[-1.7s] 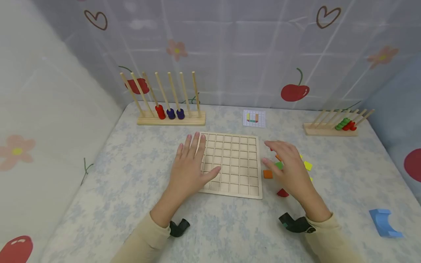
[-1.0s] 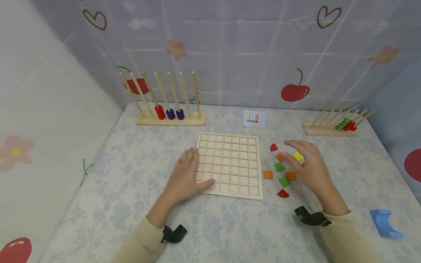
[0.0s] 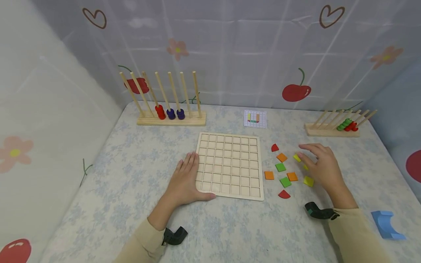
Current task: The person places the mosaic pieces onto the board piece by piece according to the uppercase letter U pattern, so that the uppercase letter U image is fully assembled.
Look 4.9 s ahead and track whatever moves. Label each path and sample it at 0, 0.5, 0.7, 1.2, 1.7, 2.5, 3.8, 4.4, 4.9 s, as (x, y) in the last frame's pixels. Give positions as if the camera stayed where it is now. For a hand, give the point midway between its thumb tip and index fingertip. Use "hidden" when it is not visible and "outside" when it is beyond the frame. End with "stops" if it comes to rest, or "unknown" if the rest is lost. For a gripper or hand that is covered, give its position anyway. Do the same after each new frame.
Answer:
yellow square tile: (297, 158) (297, 158) (297, 157) (296, 156) (297, 156) (273, 149) (212, 144) stops
right hand: (301, 151) (302, 154) (301, 156) (300, 157) (298, 157) (275, 147) (214, 142) (213, 143) (216, 144)

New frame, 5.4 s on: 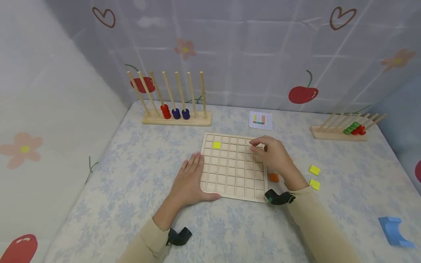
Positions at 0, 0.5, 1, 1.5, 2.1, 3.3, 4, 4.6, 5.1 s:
yellow square tile: (314, 170) (314, 170) (314, 170) (314, 170) (313, 170) (315, 168) (277, 156) (234, 152) (217, 150)
right hand: (252, 147) (286, 154) (308, 161) (316, 165) (315, 168) (314, 168) (278, 155) (235, 150) (219, 149)

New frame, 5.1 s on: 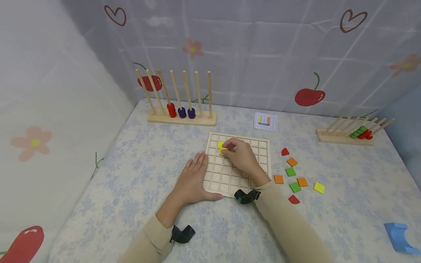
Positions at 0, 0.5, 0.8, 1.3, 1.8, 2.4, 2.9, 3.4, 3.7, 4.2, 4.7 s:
yellow square tile: (319, 188) (319, 188) (319, 188) (319, 188) (319, 188) (319, 188) (319, 188) (319, 188) (319, 187) (320, 186) (309, 178)
right hand: (223, 149) (221, 150) (220, 152) (226, 152) (254, 158) (302, 169) (321, 176) (323, 181) (320, 184) (318, 186) (308, 177)

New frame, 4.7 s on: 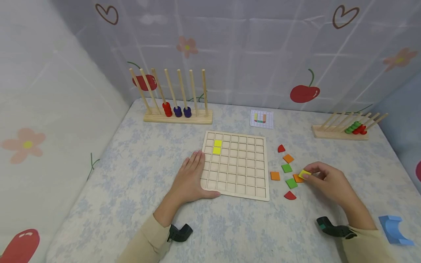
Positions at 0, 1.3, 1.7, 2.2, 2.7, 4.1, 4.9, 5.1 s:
yellow square tile: (305, 174) (217, 157) stops
right hand: (304, 173) (217, 157) (215, 157) (216, 159) (236, 151) (283, 150) stops

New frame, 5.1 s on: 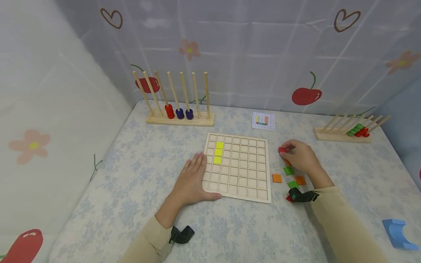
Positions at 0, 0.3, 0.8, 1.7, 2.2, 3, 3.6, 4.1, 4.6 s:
red quarter-circle tile: (282, 150) (280, 149) (247, 158) (215, 166) stops
right hand: (283, 152) (281, 151) (248, 160) (217, 169) (217, 168) (250, 165) (285, 169) (289, 171) (288, 171)

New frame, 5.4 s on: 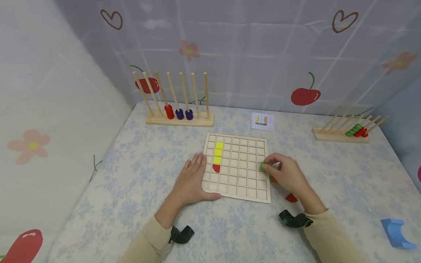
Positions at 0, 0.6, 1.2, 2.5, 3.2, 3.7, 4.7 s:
green square tile: (263, 167) (228, 168) (225, 169) stops
right hand: (265, 165) (229, 168) (225, 169) (275, 173) (294, 180) (293, 182) (293, 186)

